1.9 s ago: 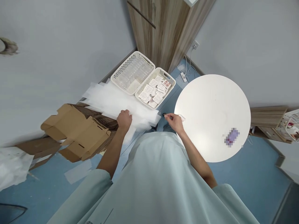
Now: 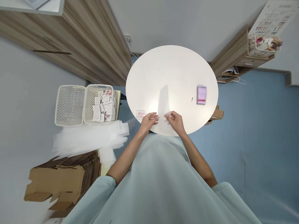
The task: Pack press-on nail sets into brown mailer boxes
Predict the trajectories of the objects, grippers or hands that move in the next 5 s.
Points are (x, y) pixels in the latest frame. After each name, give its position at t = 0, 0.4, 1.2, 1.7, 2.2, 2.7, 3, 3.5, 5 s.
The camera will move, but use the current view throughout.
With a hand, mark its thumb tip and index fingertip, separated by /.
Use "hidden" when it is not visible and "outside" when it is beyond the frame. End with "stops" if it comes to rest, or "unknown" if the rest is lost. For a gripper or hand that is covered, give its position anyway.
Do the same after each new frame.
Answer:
small clear press-on nail case: (141, 114) (141, 114) (141, 114) (141, 114) (141, 114) (142, 114) (144, 113) (156, 116) hidden
white foam wrapping sheet: (164, 109) (166, 108) (160, 115) (159, 112) (157, 107) (159, 108) (160, 108) (161, 109) (155, 108)
left hand: (160, 116)/(157, 113) (165, 115)/(162, 114) (164, 119)/(163, 121) (158, 118)/(159, 118) (143, 114)/(144, 115) (140, 118)/(143, 110) (143, 118)/(145, 109) (155, 121)/(158, 113) (151, 117)/(151, 118)
right hand: (165, 114)/(167, 118) (167, 114)/(168, 117) (166, 117)/(166, 117) (161, 116)/(163, 118) (166, 111)/(171, 113) (170, 110)/(173, 110) (171, 108)/(174, 109) (171, 117)/(174, 116) (151, 121)/(153, 123)

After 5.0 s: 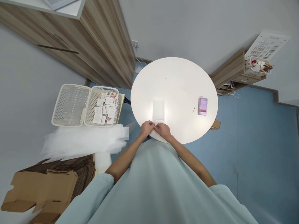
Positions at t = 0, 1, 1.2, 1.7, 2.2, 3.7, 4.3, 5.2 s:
left hand: (154, 123)/(154, 124) (158, 126)/(160, 122) (160, 132)/(161, 124) (157, 130)/(161, 124) (158, 128)/(160, 123) (158, 127)/(160, 119) (158, 130)/(160, 123) (156, 117)/(150, 115)
right hand: (154, 127)/(156, 129) (161, 123)/(163, 125) (161, 123)/(164, 125) (167, 128)/(164, 123) (166, 127)/(162, 123) (162, 125)/(160, 120) (163, 130)/(162, 126) (163, 115)/(161, 110)

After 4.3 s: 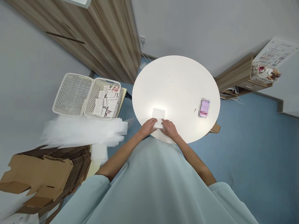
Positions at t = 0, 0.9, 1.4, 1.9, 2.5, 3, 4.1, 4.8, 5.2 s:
white foam wrapping sheet: (158, 118) (158, 113) (155, 115) (146, 118) stops
brown cardboard mailer box: (37, 178) (37, 178) (37, 178) (37, 178) (37, 178) (37, 178) (33, 183) outside (109, 141)
left hand: (156, 128)/(159, 122) (156, 115)/(150, 112) (153, 118)/(150, 115) (144, 121)/(142, 116) (145, 121)/(143, 115) (95, 159)/(95, 151) (58, 181)/(65, 175) outside (109, 153)/(118, 153)
right hand: (161, 128)/(160, 124) (163, 113)/(161, 109) (156, 122)/(157, 117) (148, 126)/(148, 122) (146, 134)/(149, 125) (118, 156)/(121, 145) (77, 183)/(76, 178) (48, 177)/(55, 167) (140, 136)/(144, 137)

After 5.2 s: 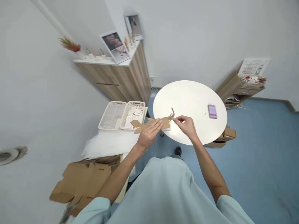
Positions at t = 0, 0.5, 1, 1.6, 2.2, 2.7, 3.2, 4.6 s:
brown cardboard mailer box: (153, 124) (197, 117) (194, 111) (189, 120) stops
left hand: (155, 130)/(164, 123) (200, 122)/(209, 116) (195, 125)/(202, 120) (187, 135)/(189, 129) (180, 132)/(182, 132) (180, 129)/(182, 127) (180, 127)/(179, 127) (185, 134)/(184, 122)
right hand: (173, 118)/(174, 122) (209, 115)/(209, 120) (208, 118)/(206, 121) (203, 121)/(204, 119) (192, 123)/(193, 115) (192, 134)/(193, 120) (191, 133)/(193, 120) (194, 130)/(195, 121)

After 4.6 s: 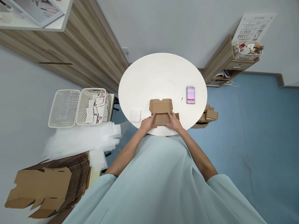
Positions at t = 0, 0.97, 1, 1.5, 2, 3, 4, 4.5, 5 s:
white foam wrapping sheet: (136, 116) (136, 116) (136, 116) (136, 116) (135, 115) (159, 109) (159, 118) stops
left hand: (156, 127)/(155, 113) (158, 126)/(155, 113) (158, 125)/(155, 113) (152, 121)/(152, 122) (137, 117)/(131, 115) (155, 110)/(153, 109) (150, 117)/(150, 111) (147, 107)/(145, 106) (150, 106)/(149, 103)
right hand: (165, 122)/(168, 111) (172, 118)/(172, 120) (172, 118)/(172, 120) (171, 119)/(171, 120) (172, 118)/(174, 121) (164, 114)/(166, 114) (167, 122)/(167, 123) (172, 107)/(173, 108) (168, 105)/(169, 105)

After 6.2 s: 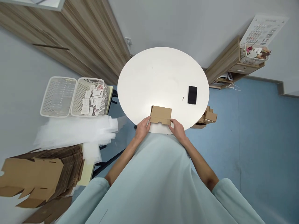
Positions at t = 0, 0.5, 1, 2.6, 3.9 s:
brown cardboard mailer box: (161, 115) (161, 117) (161, 115) (166, 117) (171, 129)
left hand: (150, 122)/(152, 116) (150, 126)/(152, 120) (150, 123)/(151, 118) (157, 116)/(155, 114) (162, 132)/(161, 130)
right hand: (170, 125)/(169, 120) (168, 127)/(168, 124) (171, 124)/(170, 120) (177, 114)/(174, 114) (179, 136)/(179, 132)

